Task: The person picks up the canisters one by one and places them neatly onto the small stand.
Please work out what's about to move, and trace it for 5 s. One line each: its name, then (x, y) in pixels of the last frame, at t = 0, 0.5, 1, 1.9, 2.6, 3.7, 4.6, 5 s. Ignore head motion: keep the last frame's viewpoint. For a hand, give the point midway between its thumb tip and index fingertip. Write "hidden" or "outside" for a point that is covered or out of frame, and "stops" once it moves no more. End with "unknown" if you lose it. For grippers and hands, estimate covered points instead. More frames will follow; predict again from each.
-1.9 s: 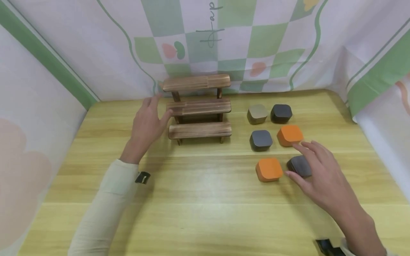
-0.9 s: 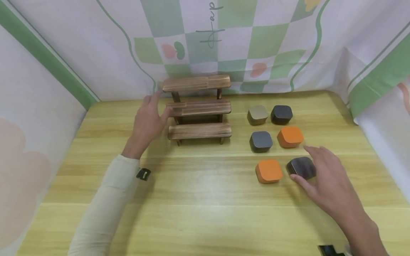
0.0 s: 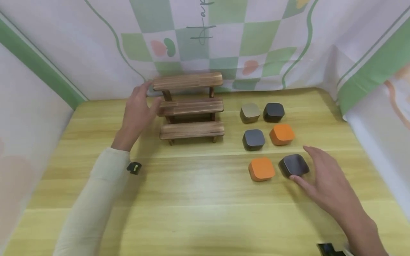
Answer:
left hand: (165, 89) (164, 88) (164, 85) (163, 79) stops

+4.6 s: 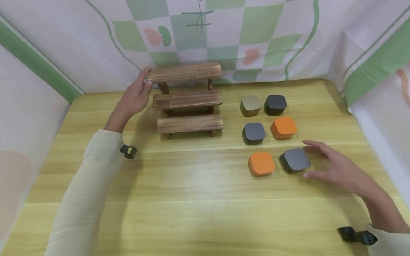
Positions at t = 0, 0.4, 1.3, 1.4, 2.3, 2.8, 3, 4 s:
dark gray square canister: (295, 161) (295, 161) (295, 161) (295, 161) (300, 159) (298, 157) (297, 154) (282, 148)
right hand: (311, 158) (306, 159) (303, 161) (304, 161) (310, 157) (309, 156) (307, 153) (291, 148)

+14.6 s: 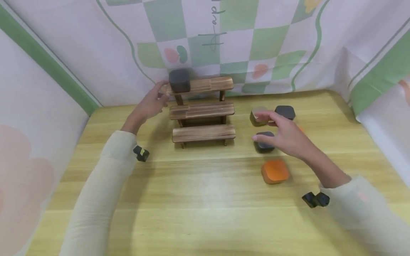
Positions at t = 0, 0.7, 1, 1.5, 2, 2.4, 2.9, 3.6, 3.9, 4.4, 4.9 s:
orange square canister: (275, 171) (275, 171) (275, 171) (275, 171) (275, 171) (275, 171) (275, 171) (271, 172) (265, 172) (255, 170) (246, 167)
right hand: (262, 126) (275, 143) (278, 151) (281, 163) (285, 167) (285, 169) (283, 168) (279, 172) (273, 172) (262, 169) (253, 166)

